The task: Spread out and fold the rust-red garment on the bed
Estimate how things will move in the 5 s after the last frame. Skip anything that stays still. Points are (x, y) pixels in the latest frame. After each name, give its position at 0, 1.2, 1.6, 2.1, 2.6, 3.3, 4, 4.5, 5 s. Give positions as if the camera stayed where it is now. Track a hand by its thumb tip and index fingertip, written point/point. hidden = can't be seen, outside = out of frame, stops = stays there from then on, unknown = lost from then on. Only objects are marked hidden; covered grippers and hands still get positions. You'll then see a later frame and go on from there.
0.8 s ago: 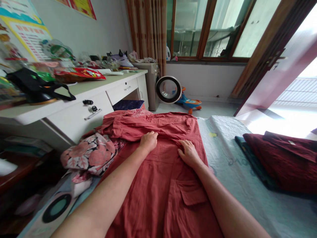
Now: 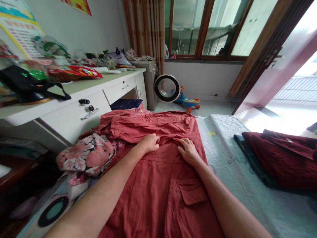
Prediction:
left hand: (157, 143)/(159, 142) (172, 139)/(174, 136) (170, 136)/(172, 136) (170, 136)/(174, 136) (168, 134)/(172, 136) (174, 137)/(176, 137) (179, 143)/(176, 137) (181, 141)/(182, 139) (179, 143)/(180, 141)
right hand: (179, 147)/(176, 140) (177, 148)/(175, 141) (181, 147)/(175, 142) (182, 146)/(177, 140) (180, 147)/(176, 141) (179, 148)/(179, 140) (179, 149)/(181, 140) (179, 150)/(181, 140) (189, 133)/(185, 133)

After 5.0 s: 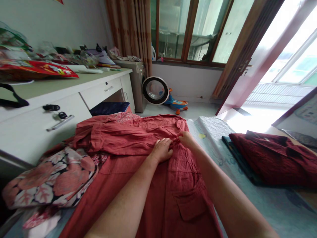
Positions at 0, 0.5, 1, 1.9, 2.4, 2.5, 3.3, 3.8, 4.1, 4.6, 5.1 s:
left hand: (172, 149)/(173, 146) (171, 141)/(170, 140) (163, 143)/(161, 139) (161, 127)/(160, 127) (158, 132)/(157, 129) (163, 129)/(163, 128) (155, 135)/(156, 129) (130, 139)/(129, 135) (107, 135)/(108, 135) (109, 132)/(109, 129) (132, 159)/(140, 155)
right hand: (181, 137)/(177, 137) (181, 134)/(179, 127) (179, 134)/(178, 129) (179, 132)/(179, 127) (176, 132)/(177, 128) (176, 132)/(177, 128) (176, 134)/(172, 131) (173, 135)/(170, 133) stops

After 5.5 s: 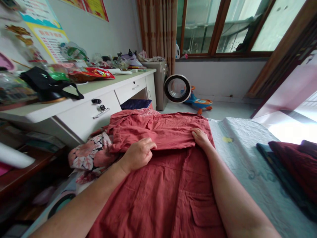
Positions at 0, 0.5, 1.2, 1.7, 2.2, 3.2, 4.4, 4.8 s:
left hand: (148, 151)/(155, 152) (162, 138)/(164, 140) (162, 129)/(163, 127) (172, 147)/(171, 137) (159, 163)/(163, 157) (142, 163)/(146, 160) (162, 148)/(165, 145) (153, 147)/(153, 140)
right hand: (193, 132)/(189, 131) (190, 135)/(189, 131) stops

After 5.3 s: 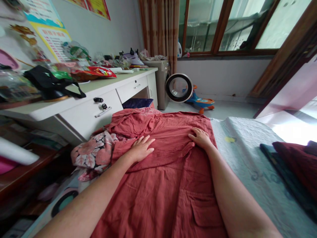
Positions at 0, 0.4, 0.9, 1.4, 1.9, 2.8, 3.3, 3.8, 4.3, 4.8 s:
left hand: (154, 150)/(154, 140) (142, 148)/(145, 145) (184, 134)/(185, 132) (189, 141)/(181, 130) (185, 134)/(188, 134) (189, 146)/(182, 129) (184, 134)/(186, 130) (192, 140)/(191, 133) (192, 141)/(186, 130) (192, 141)/(187, 130)
right hand: (189, 134)/(190, 129) (189, 134)/(190, 129) (190, 133)/(190, 130) (192, 134)/(190, 129) (191, 135)/(190, 129) (188, 139)/(188, 135) (187, 140)/(188, 130) (193, 134)/(191, 129) (192, 133)/(197, 128) (193, 132)/(196, 128)

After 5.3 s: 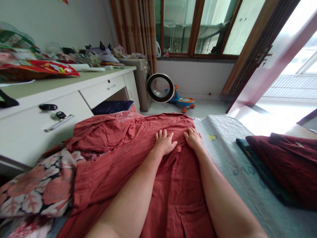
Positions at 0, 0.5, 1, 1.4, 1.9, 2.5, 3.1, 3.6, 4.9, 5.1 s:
rust-red jacket: (150, 166) (150, 167) (150, 168) (150, 169) (147, 174) (138, 192) (134, 202) (130, 209) (130, 216) (131, 212)
left hand: (177, 141)/(173, 133) (185, 149)/(182, 139) (184, 150)/(182, 139) (184, 150)/(182, 139) (186, 156)/(188, 147) outside/(184, 205) outside outside outside outside
right hand: (185, 132)/(187, 128) (184, 134)/(185, 130) (183, 134)/(184, 130) (185, 140)/(186, 134) (191, 173)/(192, 158) outside/(189, 211) outside/(228, 231) outside outside outside

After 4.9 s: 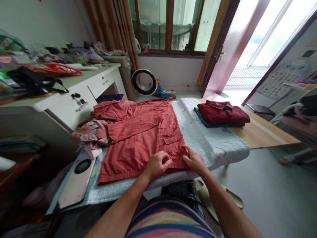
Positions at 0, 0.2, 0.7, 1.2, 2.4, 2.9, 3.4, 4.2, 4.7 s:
left hand: (171, 160)/(169, 162) (164, 151)/(166, 152) (157, 148)/(162, 143) (174, 148)/(172, 140) (168, 142)/(169, 144) (167, 144)/(168, 138) (165, 140)/(167, 138) (141, 133)/(140, 129) (126, 132)/(123, 127)
right hand: (184, 156)/(182, 147) (185, 157)/(182, 147) (183, 156)/(182, 147) (184, 158)/(182, 147) (174, 141)/(173, 133) (173, 142)/(173, 133) (169, 130)/(167, 127) (162, 132)/(161, 126) (160, 134)/(158, 130)

